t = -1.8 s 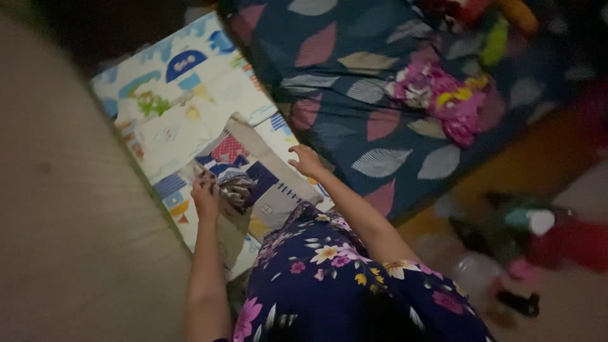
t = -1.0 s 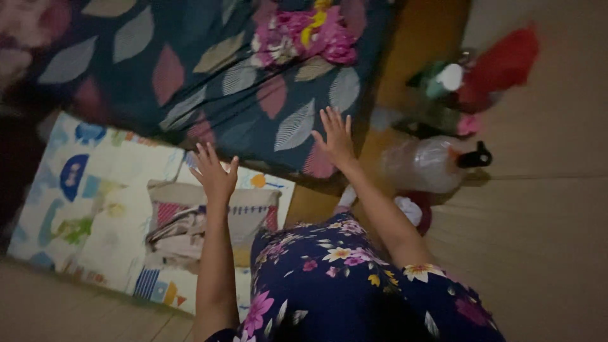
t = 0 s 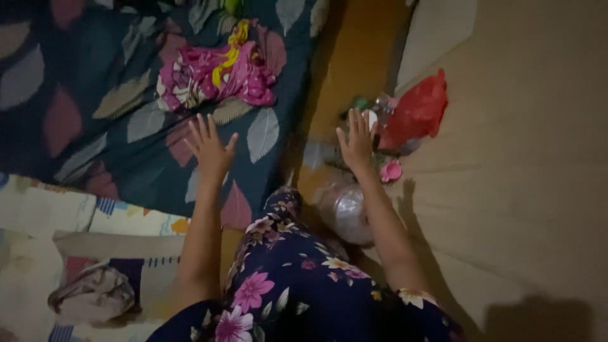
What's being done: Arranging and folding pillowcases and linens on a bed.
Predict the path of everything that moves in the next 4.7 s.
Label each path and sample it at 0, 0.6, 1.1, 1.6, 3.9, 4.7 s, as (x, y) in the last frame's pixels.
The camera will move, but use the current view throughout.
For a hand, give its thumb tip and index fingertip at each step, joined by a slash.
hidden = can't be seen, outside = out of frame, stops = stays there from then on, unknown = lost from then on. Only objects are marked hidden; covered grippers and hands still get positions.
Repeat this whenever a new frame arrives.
left hand: (237, 134)/(207, 114) (248, 43)/(221, 19) outside outside outside outside
right hand: (338, 129)/(352, 109) (346, 26)/(358, 4) outside outside unknown

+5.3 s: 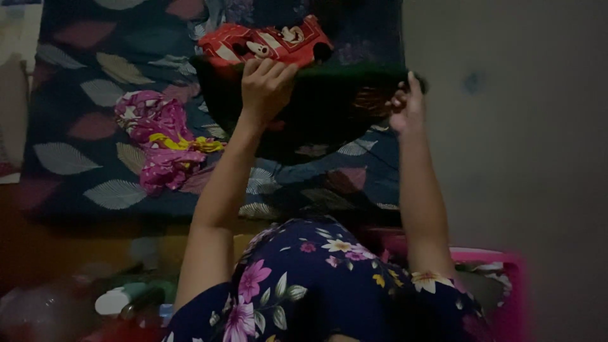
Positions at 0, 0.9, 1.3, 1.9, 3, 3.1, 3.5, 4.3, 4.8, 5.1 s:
dark green animal-print pillowcase: (309, 106) (247, 75) (309, 97) (316, 116) (337, 131) (340, 134) (323, 149) (331, 164) (337, 170) (339, 175)
light green pillow: hidden hidden hidden hidden hidden hidden (317, 139) (316, 139) (303, 146) (300, 145)
left hand: (290, 70)/(292, 62) (121, 59)/(110, 42) (250, 117)/(215, 77) (286, 118)/(278, 112) (277, 103)/(271, 102) (278, 99)/(274, 100) (278, 120)/(270, 119) (284, 124)/(283, 111) (282, 120)/(281, 121) (279, 114)/(276, 113)
right hand: (410, 73)/(402, 85) (350, 102)/(353, 105) (317, 96)/(321, 86) (470, 49)/(483, 35) (313, 114)/(319, 103) (319, 112)/(328, 100) (324, 122)/(327, 110) (326, 114)/(332, 103) (300, 154)/(307, 131) (299, 155)/(304, 141)

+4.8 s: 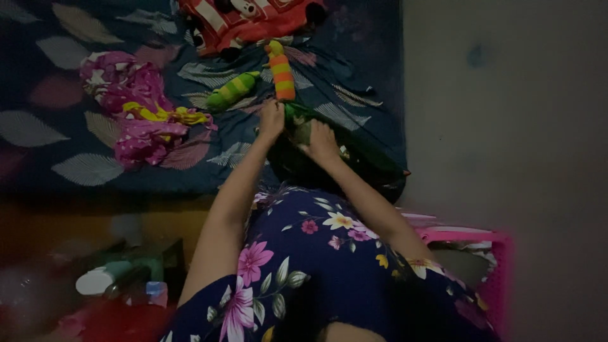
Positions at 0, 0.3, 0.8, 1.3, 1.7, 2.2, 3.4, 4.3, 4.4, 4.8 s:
dark green animal-print pillowcase: (337, 157) (339, 162) (333, 165) (344, 160) (326, 168) (325, 172) (289, 165) (250, 127) (254, 131) (301, 163)
light green pillow: (306, 133) (303, 133) (312, 133) (311, 115) (312, 146) (328, 149) (317, 139) (314, 109) (316, 111) (325, 119)
left hand: (283, 104)/(281, 105) (281, 98)/(277, 96) (271, 102)/(270, 94) (291, 116)/(284, 70) (293, 144)/(296, 130) (285, 146)/(290, 132) (278, 128)/(276, 120) (225, 84)/(220, 75) (230, 83)/(222, 59) (289, 93)/(279, 70)
right hand: (303, 142)/(312, 119) (302, 144)/(308, 129) (340, 149)/(346, 141) (327, 125)/(328, 106) (327, 154)/(333, 134) (375, 141)/(377, 133) (301, 154)/(304, 124) (326, 126)/(337, 106) (320, 118)/(331, 98) (317, 124)/(328, 88)

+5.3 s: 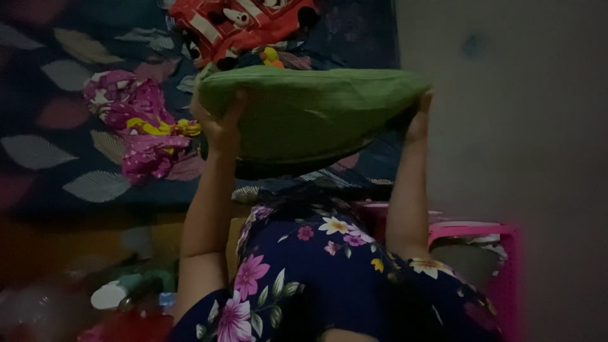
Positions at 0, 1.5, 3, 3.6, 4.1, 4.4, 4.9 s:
dark green animal-print pillowcase: (290, 169) (333, 157) (304, 166) (210, 133) (258, 131) (240, 108) (223, 111)
light green pillow: (304, 112) (270, 131) (345, 111) (300, 131) (336, 135) (384, 130) (412, 102)
left hand: (240, 93)/(224, 74) (283, 115)/(268, 107) (289, 105)/(276, 100) (274, 105)/(267, 85) (245, 101)/(247, 94) (260, 90)/(255, 70) (305, 99)/(293, 101)
right hand: (420, 91)/(422, 77) (376, 108)/(374, 106) (448, 84)/(459, 76) (306, 127)/(314, 130) (360, 140)/(367, 127) (418, 121)/(437, 106) (484, 96)/(537, 84)

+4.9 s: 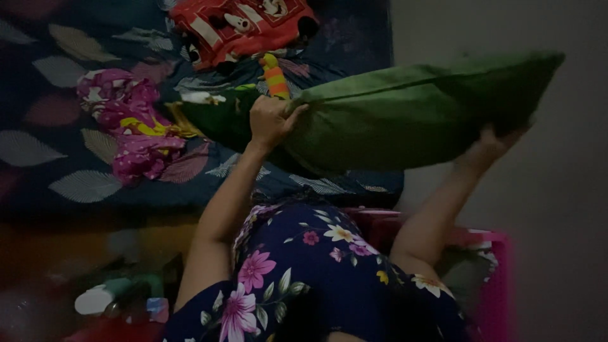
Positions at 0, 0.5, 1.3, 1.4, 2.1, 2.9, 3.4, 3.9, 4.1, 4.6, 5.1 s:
dark green animal-print pillowcase: (223, 116) (162, 83) (226, 37) (229, 39) (263, 86) (254, 144) (289, 141) (304, 150) (302, 154) (292, 145) (300, 134)
light green pillow: (409, 114) (347, 134) (321, 136) (326, 139) (352, 123) (320, 170) (316, 179) hidden hidden hidden hidden
left hand: (306, 108)/(294, 109) (311, 114)/(297, 105) (216, 40)/(227, 28) (226, 48)/(227, 24) (267, 71)/(246, 56) (303, 144)/(296, 141) (246, 153)/(248, 121) (264, 143)/(271, 135) (277, 131)/(282, 126) (268, 119)/(258, 98) (314, 121)/(322, 113)
right hand: (477, 112)/(527, 102) (315, 124)/(316, 112) (331, 149)/(347, 133) (342, 146)/(359, 130) (387, 131)/(387, 117) (324, 133)/(328, 115) (349, 144)/(352, 130) (304, 161)/(308, 120) (304, 151)/(303, 134) (313, 142)/(313, 134) (317, 140)/(317, 130)

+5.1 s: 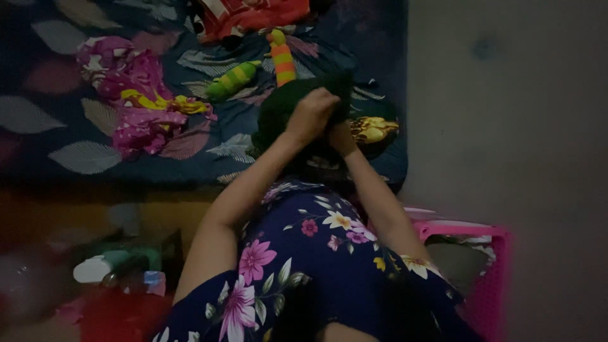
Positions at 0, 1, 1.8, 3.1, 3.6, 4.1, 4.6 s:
dark green animal-print pillowcase: (309, 119) (308, 123) (285, 122) (258, 131) (258, 128) (246, 113) (113, 158)
light green pillow: hidden hidden hidden hidden (314, 168) (298, 169) (265, 155)
left hand: (325, 106)/(334, 98) (258, 141)/(251, 114) (248, 140)/(248, 122) (217, 159)/(215, 141) (236, 147)/(234, 134) (189, 136)/(187, 139) (72, 187)/(56, 189)
right hand: (325, 126)/(326, 115) (360, 104)/(357, 84) (180, 130)/(161, 129) (284, 133)/(274, 128) (296, 127)/(300, 84) (330, 145)/(337, 118) (295, 145)/(309, 139)

